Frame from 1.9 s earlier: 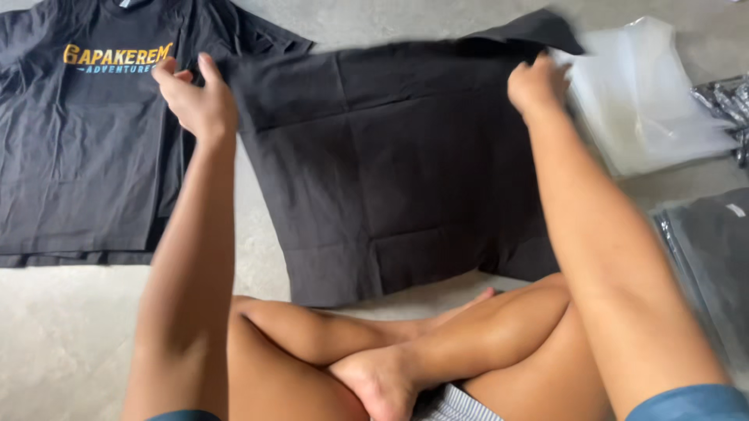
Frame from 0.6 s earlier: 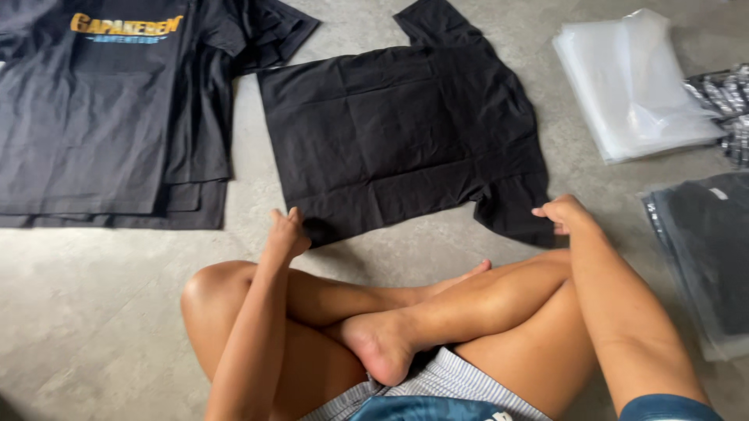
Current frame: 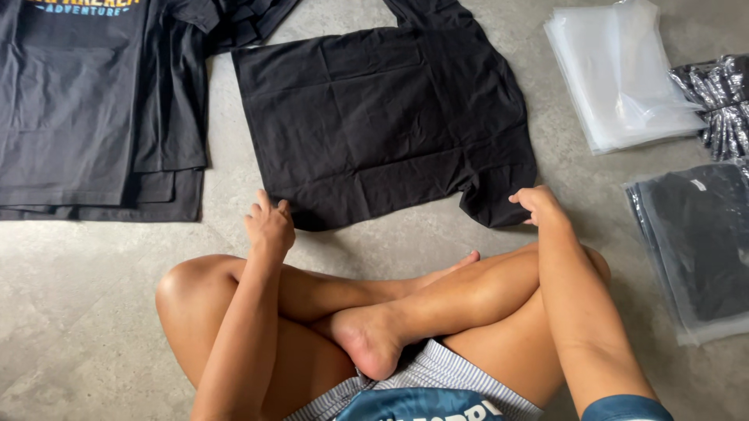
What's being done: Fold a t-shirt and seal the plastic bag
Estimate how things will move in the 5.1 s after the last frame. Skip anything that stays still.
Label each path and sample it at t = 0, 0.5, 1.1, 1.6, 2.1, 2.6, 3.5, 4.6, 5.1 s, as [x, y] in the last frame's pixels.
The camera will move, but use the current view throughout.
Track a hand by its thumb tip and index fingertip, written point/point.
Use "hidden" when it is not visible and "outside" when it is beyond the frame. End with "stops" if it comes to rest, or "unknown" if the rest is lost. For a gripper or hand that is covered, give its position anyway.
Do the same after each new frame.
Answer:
black t-shirt: [384, 122] [378, 130] [377, 136] stops
left hand: [284, 222]/[281, 208] [268, 242]/[272, 229] [356, 224]/[344, 181] [345, 232]/[319, 185] [328, 158]/[303, 133] [324, 157]/[298, 130] [337, 196]/[313, 164] [279, 114]/[253, 91] [303, 79]/[285, 54]
right hand: [508, 197]/[527, 198] [536, 217]/[554, 211] [374, 200]/[378, 166] [473, 169]/[483, 150] [366, 168]/[362, 139] [473, 139]/[481, 119] [441, 164]/[446, 140] [434, 87]/[436, 63] [333, 97]/[327, 71]

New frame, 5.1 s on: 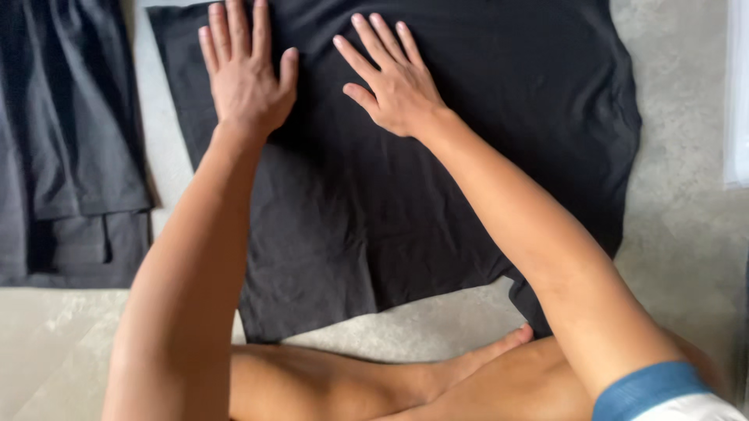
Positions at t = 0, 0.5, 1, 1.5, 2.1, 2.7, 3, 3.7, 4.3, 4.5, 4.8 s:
black t-shirt: [410, 140] [410, 140] [410, 140] [410, 140] [422, 160] [416, 168] [411, 129] [412, 122] [442, 155] [446, 189] [446, 189]
left hand: [294, 52]/[259, 1] [266, 61]/[213, 2] [369, 222]/[339, 177] [303, 268]/[279, 248] [279, 294]/[276, 279] [253, 323]/[253, 302] [225, 251]/[232, 245] [230, 259]/[217, 254] [248, 265]/[226, 258] [288, 265]/[258, 244] [335, 274]/[326, 232]
right hand: [346, 87]/[337, 38] [529, 3]/outside [420, 202]/[431, 159] [606, 221]/[646, 190] [584, 293]/[603, 286] [613, 217]/[615, 214] [668, 129]/[654, 118] [605, 147]/[614, 147] [633, 190]/[646, 193] [548, 201]/[583, 181] [336, 271]/[331, 236]

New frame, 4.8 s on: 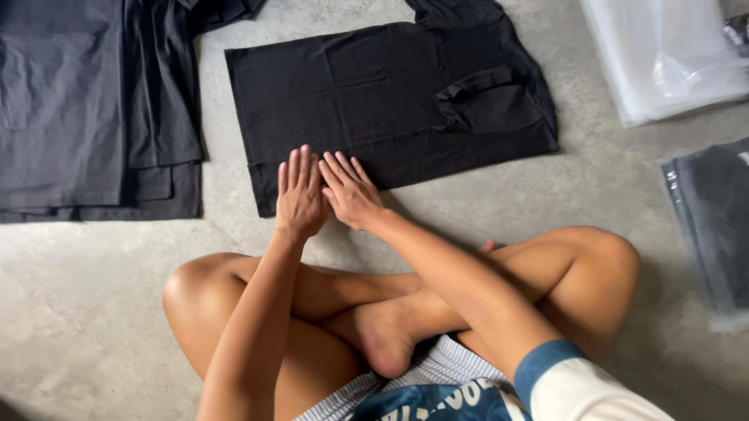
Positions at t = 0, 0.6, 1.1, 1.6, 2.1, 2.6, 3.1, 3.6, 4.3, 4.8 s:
black t-shirt: [392, 111] [392, 111] [392, 111] [392, 111] [392, 111] [386, 144] [386, 140] [382, 143] stops
left hand: [324, 190]/[316, 157] [308, 188]/[289, 154] [319, 169]/[298, 138] [304, 174]/[280, 146] [298, 208]/[272, 185] [370, 212]/[355, 210] [449, 127]/[453, 147] [452, 154]/[454, 164] [445, 158]/[440, 158] [445, 153]/[443, 149]
right hand: [326, 189]/[320, 162] [475, 143]/[483, 109] [464, 128]/[474, 98] [522, 124]/[541, 108] [514, 147]/[535, 129] [497, 112]/[511, 104] [511, 123]/[507, 120] [512, 129]/[512, 133] [515, 129]/[519, 134] [507, 128]/[517, 122]

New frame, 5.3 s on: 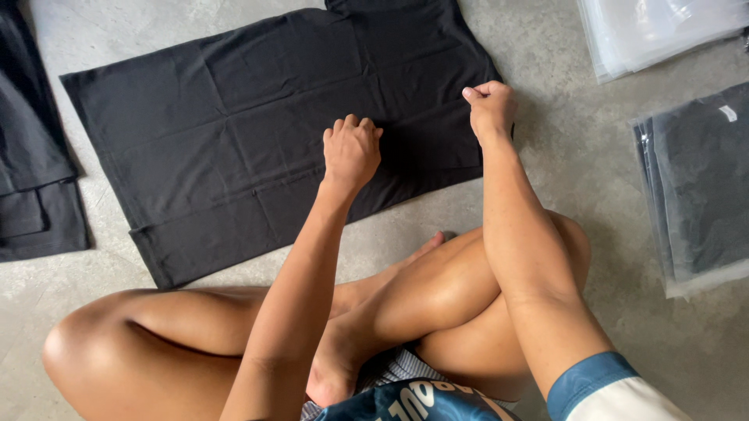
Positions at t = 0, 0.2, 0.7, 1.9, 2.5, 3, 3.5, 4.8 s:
black t-shirt: [298, 129] [298, 132] [303, 136] [303, 136] [303, 136] [303, 136] [294, 125] [320, 171]
left hand: [380, 131]/[369, 137] [381, 139]/[361, 127] [408, 178]/[395, 134] [251, 259]/[194, 206] [233, 273]/[163, 203] [77, 104]/[72, 73] [73, 99]/[76, 90] [142, 225]/[147, 215]
right hand: [469, 90]/[474, 91] [468, 84]/[475, 93] [403, 144]/[418, 105] [423, 158]/[451, 121] [447, 136]/[486, 103] [372, 2]/outside unknown

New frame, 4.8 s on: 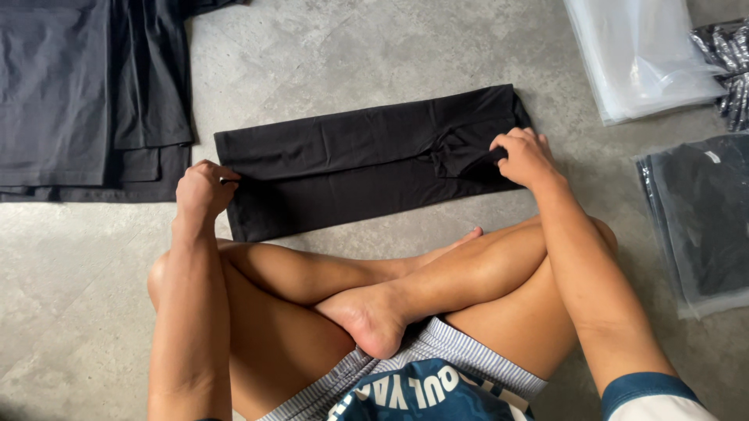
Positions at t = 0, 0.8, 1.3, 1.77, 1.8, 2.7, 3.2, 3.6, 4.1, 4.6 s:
left hand: [232, 185]/[238, 177] [228, 139]/[218, 128] [215, 127]/[220, 122] [226, 125]/[222, 118] [225, 124]/[221, 117] [325, 140]/[319, 111] [280, 127]/[272, 99] [319, 125]/[308, 92] [385, 123]/[377, 92] [252, 128]/[231, 102]
right hand: [504, 161]/[495, 152] [503, 93]/[513, 80] [509, 89]/[506, 81] [509, 90]/[505, 82] [510, 89]/[506, 81] [424, 103]/[425, 79] [439, 106]/[437, 83] [422, 109]/[421, 83] [451, 94]/[454, 70] [474, 91]/[485, 67]

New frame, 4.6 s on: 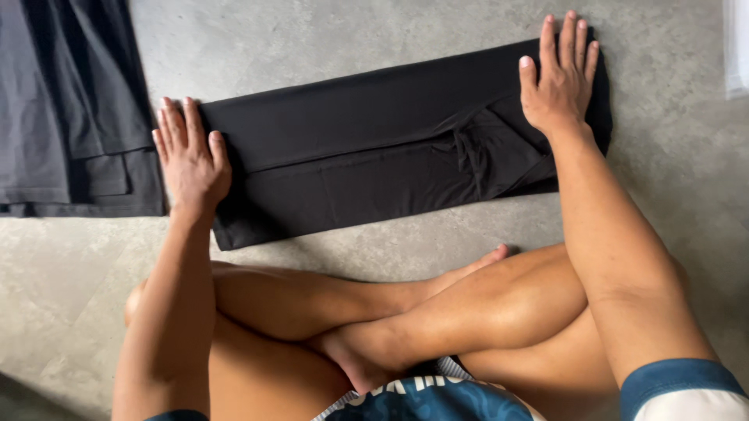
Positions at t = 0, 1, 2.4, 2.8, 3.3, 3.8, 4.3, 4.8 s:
black t-shirt: [407, 140] [406, 140] [382, 134] [405, 138] stops
left hand: [218, 134]/[186, 99] [185, 111]/[186, 106] [489, 172]/[487, 167] [510, 98]/[501, 73] [471, 104]/[462, 58] [477, 121]/[484, 82] [490, 122]/[483, 81] [332, 115]/[302, 75]
right hand: [526, 60]/[550, 17] [527, 57]/[551, 15] [550, 175]/[555, 151] [599, 76]/[605, 74] [572, 54]/[571, 41] [564, 70]/[572, 49] [493, 93]/[510, 48] [548, 78]/[575, 39]

